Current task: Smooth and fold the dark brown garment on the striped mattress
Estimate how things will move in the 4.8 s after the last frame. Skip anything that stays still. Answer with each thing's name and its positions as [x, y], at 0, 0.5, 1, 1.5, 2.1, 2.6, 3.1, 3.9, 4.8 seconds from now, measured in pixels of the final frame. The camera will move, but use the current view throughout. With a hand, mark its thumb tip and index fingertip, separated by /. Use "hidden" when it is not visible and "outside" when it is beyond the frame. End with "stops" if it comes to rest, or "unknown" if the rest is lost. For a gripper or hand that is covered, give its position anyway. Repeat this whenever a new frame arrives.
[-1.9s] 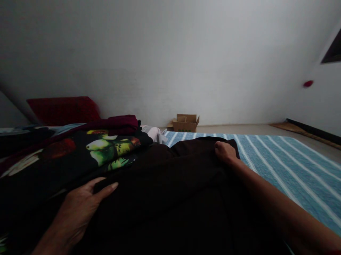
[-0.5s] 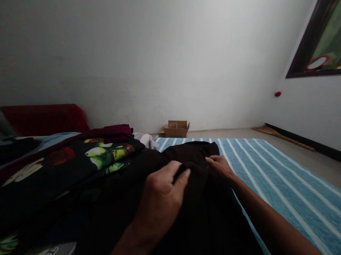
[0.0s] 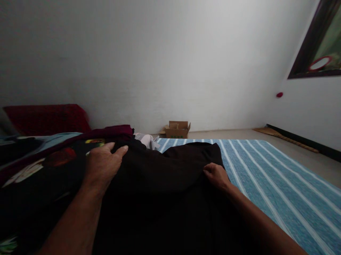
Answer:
left hand: [129, 144]/[124, 147] [111, 175]/[106, 180] [191, 191]/[196, 183] [180, 175]/[186, 176] [181, 173]/[185, 176] unknown
right hand: [206, 171]/[204, 173] [204, 161]/[204, 156] [203, 160]/[203, 157] [208, 156]/[205, 154] [197, 174]/[196, 166] [204, 181]/[199, 180] [200, 181]/[195, 182] [200, 183]/[197, 186] [201, 184]/[197, 187]

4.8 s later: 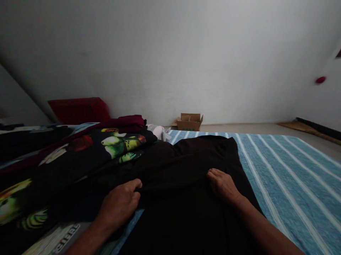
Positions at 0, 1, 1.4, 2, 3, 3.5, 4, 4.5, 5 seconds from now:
dark brown garment: [184, 193] [184, 193] [184, 193] [183, 192] [185, 187] stops
left hand: [135, 194]/[142, 193] [173, 178]/[175, 183] [173, 179]/[173, 185] [168, 187]/[174, 187] [207, 188]/[205, 183] [221, 169]/[220, 166] [220, 165]/[218, 160] [221, 162]/[215, 161] [221, 164]/[210, 155]
right hand: [212, 179]/[209, 182] [211, 178]/[209, 182] [212, 178]/[209, 181] [209, 179]/[209, 184] [213, 173]/[207, 170] [220, 150]/[213, 147] [218, 145]/[220, 144] [223, 143]/[221, 142] [220, 144]/[218, 143]

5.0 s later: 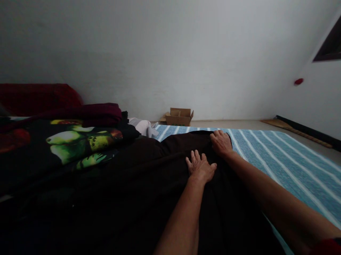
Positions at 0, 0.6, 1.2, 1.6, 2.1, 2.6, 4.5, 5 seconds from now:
dark brown garment: [174, 191] [173, 192] [173, 193] [172, 193] [171, 193] [167, 196] [171, 192] [171, 193]
left hand: [215, 164]/[203, 154] [215, 164]/[202, 155] [214, 163]/[202, 154] [210, 165]/[200, 154] [200, 169]/[197, 161] [125, 183]/[129, 176] unknown
right hand: [214, 141]/[211, 140] [205, 149]/[209, 147] [204, 153]/[206, 154] [204, 155]/[206, 157] [202, 156]/[205, 152] [201, 157]/[205, 152] [213, 148]/[210, 144] [211, 145]/[211, 143]

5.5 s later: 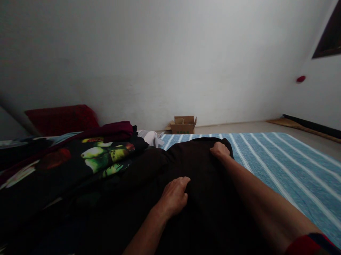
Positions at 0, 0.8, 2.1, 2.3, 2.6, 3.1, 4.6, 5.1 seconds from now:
dark brown garment: [178, 196] [178, 197] [181, 197] [180, 199] [180, 201] [180, 206] [182, 210] [182, 218]
left hand: [183, 194]/[191, 185] [196, 199]/[194, 199] [190, 196]/[196, 191] [190, 196]/[196, 194] [189, 195]/[196, 194] [190, 194]/[196, 193] [190, 195]/[196, 191] [189, 197]/[196, 180]

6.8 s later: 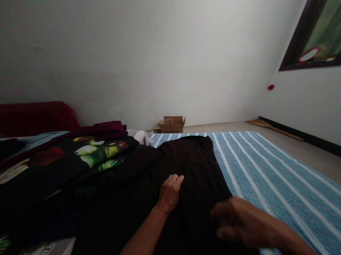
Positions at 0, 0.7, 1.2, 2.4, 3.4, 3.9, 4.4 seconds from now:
dark brown garment: [169, 194] [165, 185] [165, 185] [168, 182] stops
left hand: [182, 183]/[184, 179] [181, 185]/[183, 183] [179, 187]/[184, 183] [175, 183]/[182, 181] [210, 177]/[205, 164] [210, 178]/[206, 165] unknown
right hand: [221, 230]/[218, 229] [195, 146]/[197, 146] [198, 142]/[200, 142] [199, 143]/[200, 143] [199, 145]/[197, 142] [198, 144]/[199, 142] [199, 144]/[200, 142]

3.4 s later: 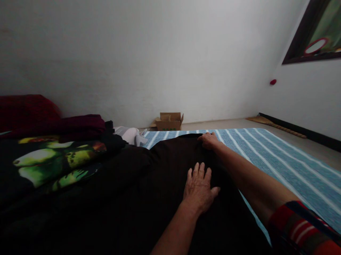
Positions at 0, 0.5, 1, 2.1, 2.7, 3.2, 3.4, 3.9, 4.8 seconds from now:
dark brown garment: [165, 194] [165, 194] [165, 195] [165, 194] [165, 194] [165, 195] [165, 195] [166, 198] outside
right hand: [202, 144]/[199, 141] [200, 144]/[201, 141] [201, 144]/[203, 141] [199, 143]/[202, 146] [198, 141]/[202, 143] [198, 142]/[201, 140] [200, 143]/[201, 140] [206, 145]/[201, 144] outside

